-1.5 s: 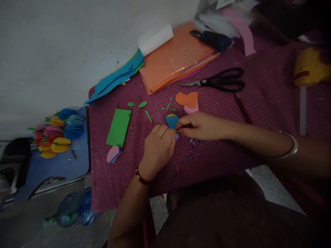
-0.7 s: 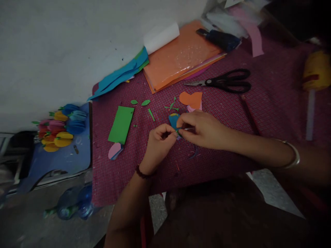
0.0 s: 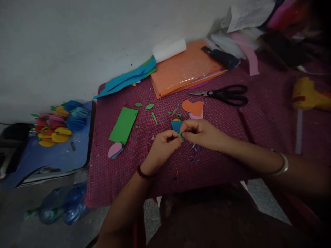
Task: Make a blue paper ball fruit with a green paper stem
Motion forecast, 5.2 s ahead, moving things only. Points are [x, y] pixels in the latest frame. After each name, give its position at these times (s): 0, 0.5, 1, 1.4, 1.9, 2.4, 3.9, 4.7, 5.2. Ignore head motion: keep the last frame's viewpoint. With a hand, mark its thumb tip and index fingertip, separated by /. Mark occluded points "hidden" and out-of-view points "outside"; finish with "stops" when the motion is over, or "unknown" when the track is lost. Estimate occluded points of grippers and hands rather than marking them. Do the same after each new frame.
narrow green paper strip: [180, 136] [178, 137] [180, 139] [181, 140] [179, 141] [181, 137] hidden hidden [170, 127]
left hand: [184, 139]/[180, 143] [176, 134]/[178, 143] [179, 141]/[177, 147] [180, 137]/[179, 144] [177, 140]/[176, 144] [183, 140]/[180, 142] [179, 135]/[182, 134] [176, 140]/[181, 134] [170, 128]/[173, 130]
right hand: [182, 135]/[185, 137] [183, 137]/[184, 141] [184, 138]/[184, 140] [186, 137]/[187, 141] [182, 138]/[184, 142] [184, 137]/[186, 138] [182, 134]/[184, 137] [181, 136]/[187, 139] [189, 116]/[193, 120]

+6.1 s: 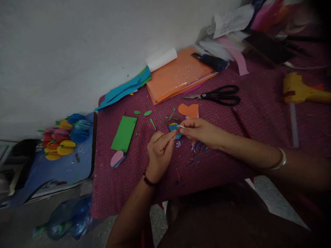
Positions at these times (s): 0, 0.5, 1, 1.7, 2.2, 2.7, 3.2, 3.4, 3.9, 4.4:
white plastic floss pick: [182, 127] [184, 127] [185, 127] [184, 130] [184, 129] [184, 129] [184, 129] [187, 121] [184, 130] [187, 124]
left hand: [174, 138]/[177, 132] [175, 140]/[180, 130] [177, 140]/[180, 128] [178, 141]/[180, 138] [176, 137]/[175, 139] [181, 139]/[176, 134] [178, 137]/[177, 143] [174, 136]/[172, 146] [180, 140]/[175, 134] [182, 139]/[181, 146]
right hand: [176, 130]/[181, 135] [177, 134]/[180, 135] [177, 137]/[180, 136] [178, 139]/[182, 141] [177, 136]/[182, 137] [178, 136]/[182, 138] [179, 137]/[183, 138] [181, 128]/[187, 129] [178, 138]/[182, 139] [181, 132]/[186, 133]

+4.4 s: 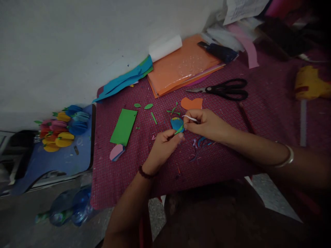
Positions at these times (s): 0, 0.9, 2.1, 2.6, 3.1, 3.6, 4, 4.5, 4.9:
white plastic floss pick: [190, 118] [193, 113] [189, 118] [188, 110] [184, 116] [179, 121] [183, 116] [183, 117] [181, 121]
narrow green paper strip: [179, 130] [181, 127] hidden hidden [134, 126] stops
narrow green paper strip: [154, 118] [154, 118] [154, 118] [153, 115] [173, 125] [175, 133] [176, 132] [175, 130] [178, 128]
left hand: [184, 134]/[183, 142] [177, 132]/[173, 133] [138, 115]/[140, 114] [156, 119]/[152, 115] [171, 125]/[166, 124] [172, 127]/[170, 130] [174, 129]/[168, 136] [175, 134]/[170, 140] [182, 136]/[176, 140]
right hand: [183, 126]/[189, 128] [184, 122]/[190, 123] [181, 124]/[186, 127] [185, 114]/[190, 120] [187, 118]/[185, 123] [182, 122]/[186, 126] [186, 119]/[186, 120] [185, 118]/[189, 121] [181, 122]/[175, 122]

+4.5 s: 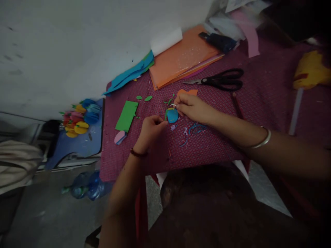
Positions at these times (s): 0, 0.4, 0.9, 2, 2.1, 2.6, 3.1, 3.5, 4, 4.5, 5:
narrow green paper strip: [166, 117] [168, 115] [171, 112] [167, 122] [167, 122] [164, 124] [164, 126] [164, 126] [165, 127] [163, 125] [168, 119]
left hand: [168, 122]/[163, 127] [173, 122]/[167, 126] [175, 119]/[171, 124] [168, 116]/[167, 117] [167, 116]/[167, 116] [168, 117]/[166, 119] [169, 118]/[167, 122] [168, 119]/[167, 122] [169, 120]/[168, 121] [164, 117]/[165, 122] [168, 119]/[170, 123]
right hand: [176, 107]/[178, 109] [172, 110]/[166, 110] [175, 107]/[168, 109] [171, 114]/[163, 116] [172, 115]/[162, 115] [171, 119]/[160, 116] [172, 118]/[166, 122] [172, 119]/[170, 122] [173, 120]/[174, 124] [174, 103]/[172, 99] [169, 119]/[170, 118]

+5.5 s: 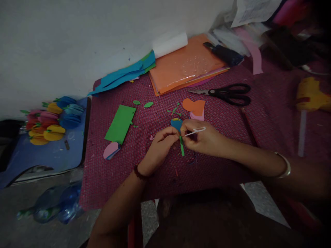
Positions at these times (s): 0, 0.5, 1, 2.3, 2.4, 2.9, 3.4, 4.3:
white plastic floss pick: [195, 132] [195, 138] [194, 145] [193, 144] hidden hidden hidden [190, 121]
narrow green paper strip: [182, 146] [181, 150] [181, 151] [182, 153] [181, 154] [182, 155] [183, 153] [181, 144]
left hand: [179, 138]/[180, 142] [182, 141]/[179, 145] [180, 142]/[179, 143] [183, 143]/[182, 145] [183, 143]/[181, 145] [182, 148]/[182, 153] [183, 143]/[182, 148] [179, 137]/[178, 142]
right hand: [187, 137]/[184, 139] [186, 138]/[184, 141] [183, 142]/[183, 145] [188, 141]/[186, 145] [187, 141]/[186, 146] [187, 146]/[188, 148] [187, 141]/[187, 144] [183, 127]/[186, 126]

